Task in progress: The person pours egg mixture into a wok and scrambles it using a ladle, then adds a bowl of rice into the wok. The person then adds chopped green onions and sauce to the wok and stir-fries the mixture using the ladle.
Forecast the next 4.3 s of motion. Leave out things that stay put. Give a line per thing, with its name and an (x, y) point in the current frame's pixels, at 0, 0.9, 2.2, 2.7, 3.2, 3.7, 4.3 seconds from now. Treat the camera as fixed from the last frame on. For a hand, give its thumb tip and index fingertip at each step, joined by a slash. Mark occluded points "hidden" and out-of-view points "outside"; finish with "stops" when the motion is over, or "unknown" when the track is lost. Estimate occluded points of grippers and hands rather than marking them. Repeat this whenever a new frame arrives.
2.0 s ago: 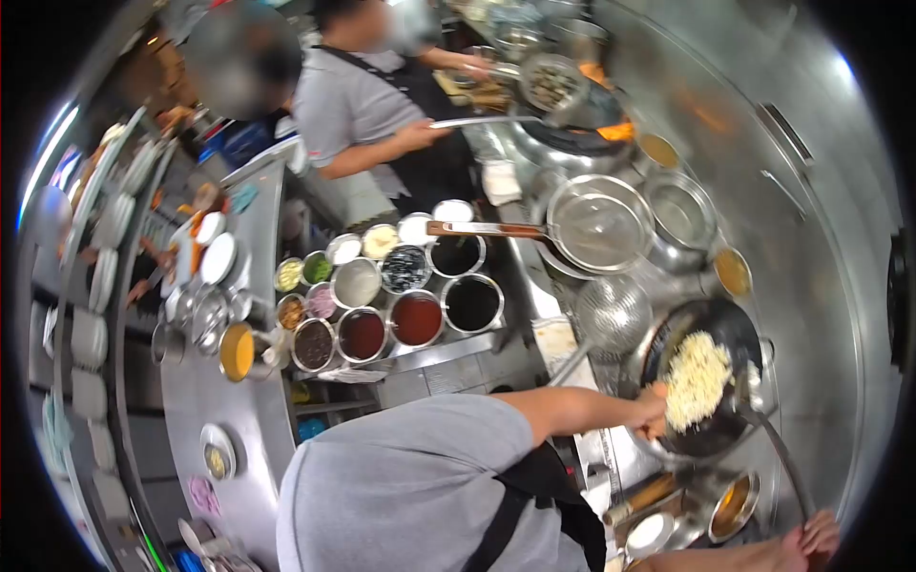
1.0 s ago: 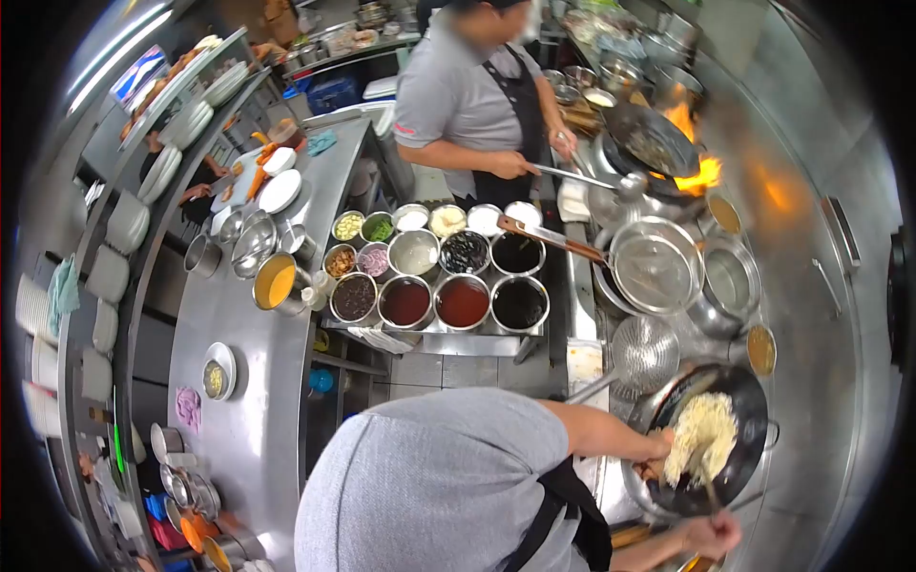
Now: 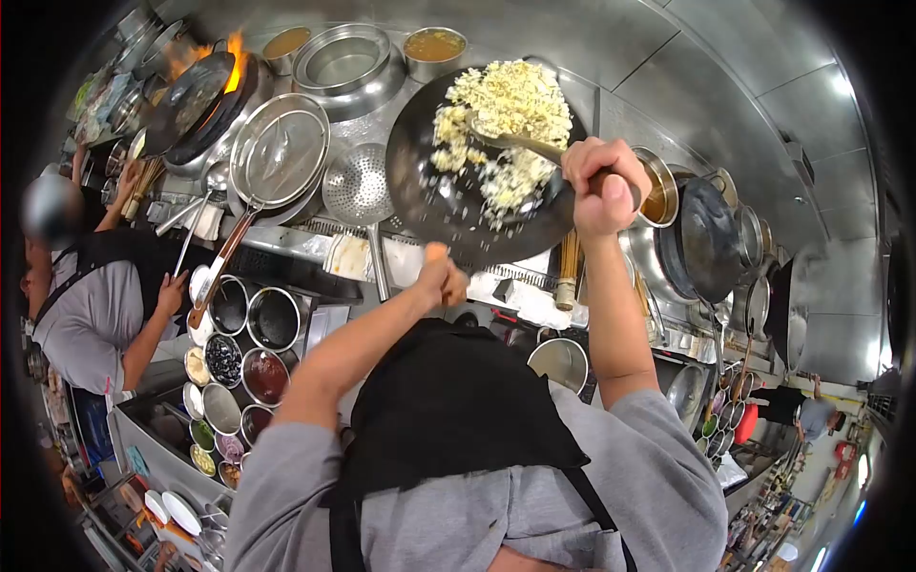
black wok: (487, 164) (489, 138) (498, 135) (504, 135) (502, 152) (508, 147) (499, 139)
long steel ladle with wooden grip: (541, 150) (615, 141) (599, 172) (579, 150) (555, 152) (560, 85) (645, 116)
folded orange cloth: (445, 272) (474, 214) (474, 211) (476, 214) (461, 248) (459, 247) (467, 209)
left hand: (454, 265)/(450, 273) (479, 199)/(483, 205) (477, 196)/(482, 201) (478, 195)/(482, 200) (470, 243)/(474, 246) (466, 238)/(467, 244) (476, 198)/(480, 203)
right hand: (618, 169)/(588, 171) (870, 232)/(831, 224) (694, 150)/(682, 168) (628, 113)/(630, 127) (593, 123)/(595, 135) outside/(630, 15) (854, 202)/(812, 189)

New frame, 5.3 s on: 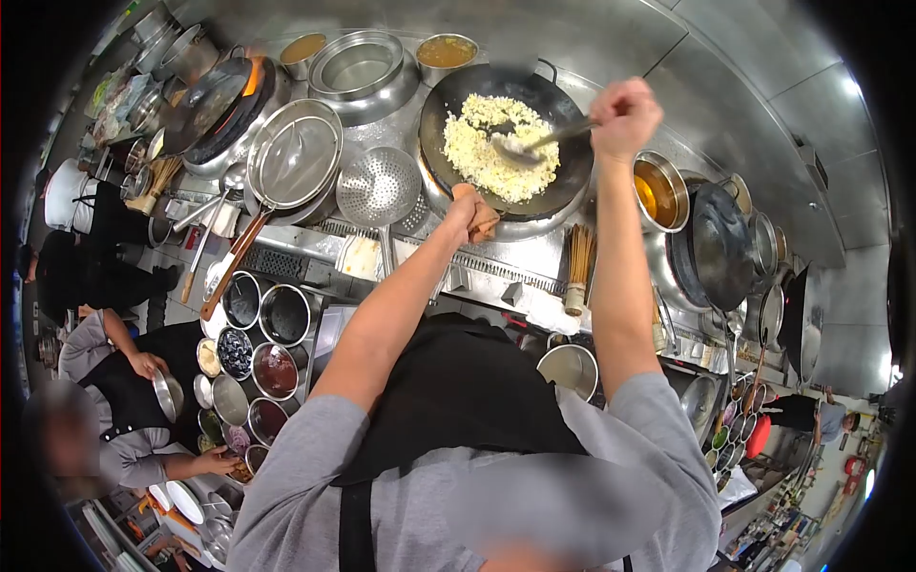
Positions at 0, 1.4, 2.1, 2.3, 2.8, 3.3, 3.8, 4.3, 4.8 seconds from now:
long steel ladle with wooden grip: (551, 137) (560, 178) (559, 139) (514, 214) (531, 198) (516, 217) stops
folded orange cloth: (477, 212) (486, 227) (454, 254) (464, 230) (455, 237) (365, 349) (371, 547) outside outside
left hand: (483, 203)/(487, 207) (489, 211)/(496, 218) (464, 244)/(464, 249) (471, 222)/(472, 228) (466, 219)/(476, 225) (325, 352)/(340, 316) (349, 541)/(339, 523) outside outside
right hand: (630, 85)/(620, 103) (633, 125)/(640, 140) (673, 174)/(600, 171) (542, 260)/(527, 261) (544, 273)/(553, 255) (382, 360)/(365, 332) (365, 542)/(350, 541) (369, 517)/(371, 507) (353, 533)/(353, 522)

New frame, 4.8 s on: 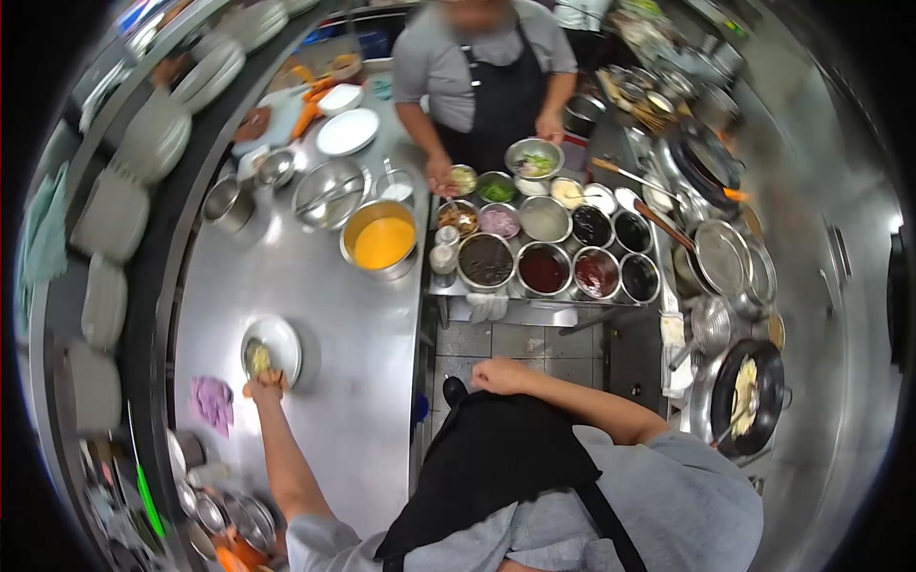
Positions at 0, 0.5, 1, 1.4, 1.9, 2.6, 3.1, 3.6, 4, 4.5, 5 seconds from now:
long steel ladle with wooden grip: (733, 425) (733, 425) (741, 437) (757, 449) (752, 423) hidden hidden (743, 437) stops
folded orange cloth: (265, 382) (447, 288) (785, 362) (788, 394) (705, 339) (375, 456) (480, 385) (504, 384) (522, 384) (544, 382) (434, 365)
small steel bowl for chopped green onions: (259, 357) (469, 255) (793, 373) (803, 393) (715, 342) (340, 420) (267, 421) stops
seasoning bottle: (442, 262) (442, 262) (442, 262) (442, 262) (442, 262) (442, 262) (480, 263) (754, 373) (758, 374) (659, 293) (448, 265)
left hand: (256, 370)/(260, 368) (466, 278)/(457, 266) (785, 374)/(795, 351) (784, 391)/(794, 394) (714, 345)/(713, 324) (367, 447)/(374, 444) (485, 400)/(469, 381) (586, 393)/(581, 378) (606, 393)/(599, 380) (554, 380)/(536, 372) (441, 353)/(429, 346)
right hand: (473, 384)/(482, 382) (647, 441)/(644, 441) (731, 446)/(730, 445) (748, 468)/(749, 463) (742, 438)/(751, 433) (451, 276)/(464, 255) (465, 279)/(479, 256) (777, 380)/(768, 359) (775, 387)/(772, 376) (655, 299)/(664, 278) (439, 277)/(449, 250)

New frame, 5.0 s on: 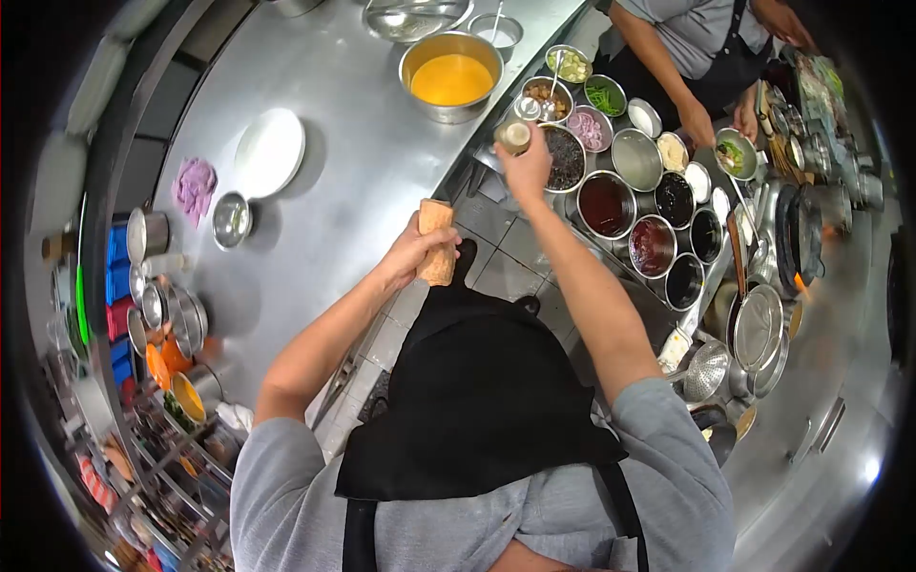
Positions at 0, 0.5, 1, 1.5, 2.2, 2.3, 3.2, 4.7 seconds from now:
black wok: (711, 433) (711, 433) (711, 433) (711, 433) (685, 459) (685, 460) (681, 455) (677, 448)
long steel ladle with wooden grip: (659, 491) (659, 491) (659, 491) (659, 491) (663, 494) (670, 496) (662, 506) (668, 527)
folded orange cloth: (437, 240) (486, 181) (690, 397) (659, 462) (674, 470) (673, 468) (670, 445) (670, 445)
left hand: (452, 232)/(444, 215) (501, 164)/(497, 148) (692, 393)/(688, 383) (664, 473)/(660, 459) (672, 464)/(682, 471) (670, 463)/(680, 471) (683, 449)/(674, 446) (674, 451)/(668, 451)
right hand: (497, 146)/(525, 124) (507, 167)/(533, 144) (673, 418)/(682, 409) (549, 419)/(543, 418) (625, 519)/(625, 501) (647, 502)/(642, 500) (623, 523)/(626, 524) (646, 547)/(647, 541)

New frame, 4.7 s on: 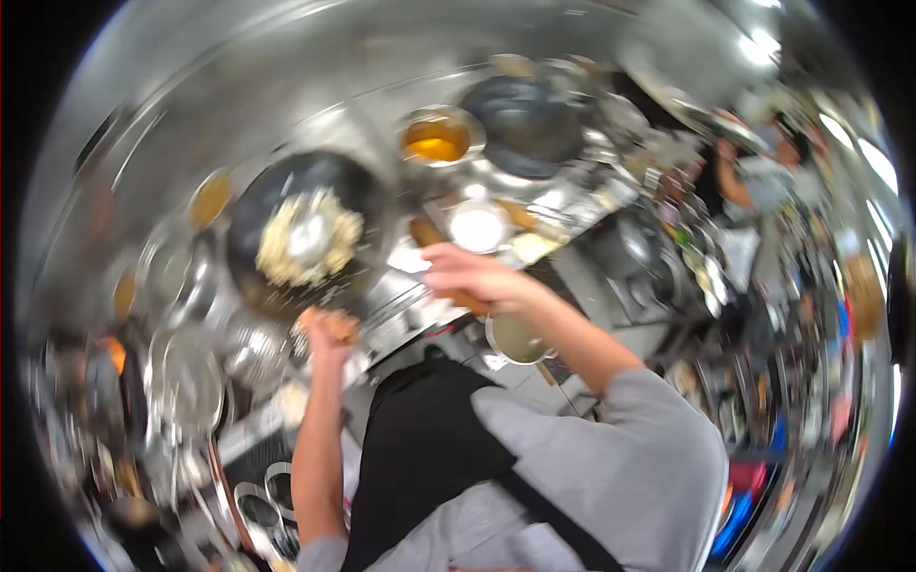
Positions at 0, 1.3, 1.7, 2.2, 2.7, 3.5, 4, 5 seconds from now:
long steel ladle with wooden grip: (375, 267) (273, 217) (332, 202) (300, 217) (292, 230) (306, 220) (301, 214) (292, 245)
folded orange cloth: (329, 326) (326, 295) (317, 300) (325, 295) (342, 338) (326, 307) (328, 295) (330, 294)
left hand: (324, 311)/(332, 314) (317, 283)/(320, 287) (309, 285)/(315, 290) (315, 283)/(315, 283) (342, 329)/(344, 330) (323, 295)/(326, 308) (320, 281)/(323, 281) (321, 278)/(325, 279)
right hand: (432, 277)/(420, 260) (280, 135)/(287, 161) (348, 134)/(356, 138) (276, 159)/(293, 168) (278, 205)/(293, 213) (332, 41)/(315, 104) (315, 131)/(318, 156) (291, 231)/(302, 237)

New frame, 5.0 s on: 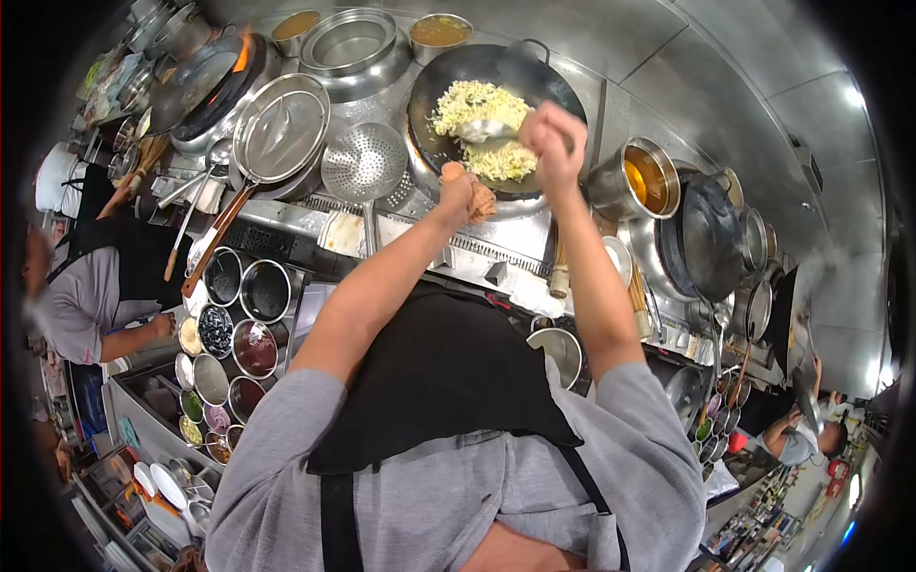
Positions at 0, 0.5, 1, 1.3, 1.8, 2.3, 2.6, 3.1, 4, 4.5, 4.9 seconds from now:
black wok: (495, 120) (500, 117) (487, 155) (492, 153) (495, 130) (495, 121) (495, 119) (495, 117) (495, 121) (485, 151) (501, 128)
long steel ladle with wooden grip: (508, 132) (482, 156) (578, 151) (549, 112) (562, 60) (592, 86) (534, 98) (501, 92) (538, 142) (531, 113) (534, 70)
folded orange cloth: (469, 192) (456, 177) (487, 221) (439, 258) (440, 229) (471, 189) (468, 191) (469, 191) (470, 191) (438, 253) (447, 225)
left hand: (477, 174)/(477, 178) (480, 173)/(488, 178) (488, 197)/(503, 205) (451, 253)/(442, 257) (453, 216)/(442, 225) (472, 173)/(465, 178) (470, 175)/(469, 179) (470, 179)/(468, 182) (476, 179)/(477, 182) (448, 245)/(447, 248) (457, 219)/(454, 222)
right hand: (541, 125)/(539, 138) (506, 143)/(506, 163) (658, 96)/(662, 110) (586, 86)/(593, 105) (640, 5)/(652, 27) (797, 200)/(732, 149) (656, 84)/(632, 96) (537, 80)/(535, 92) (590, 82)/(600, 101) (569, 96)/(570, 120) (600, 2)/(604, 20)

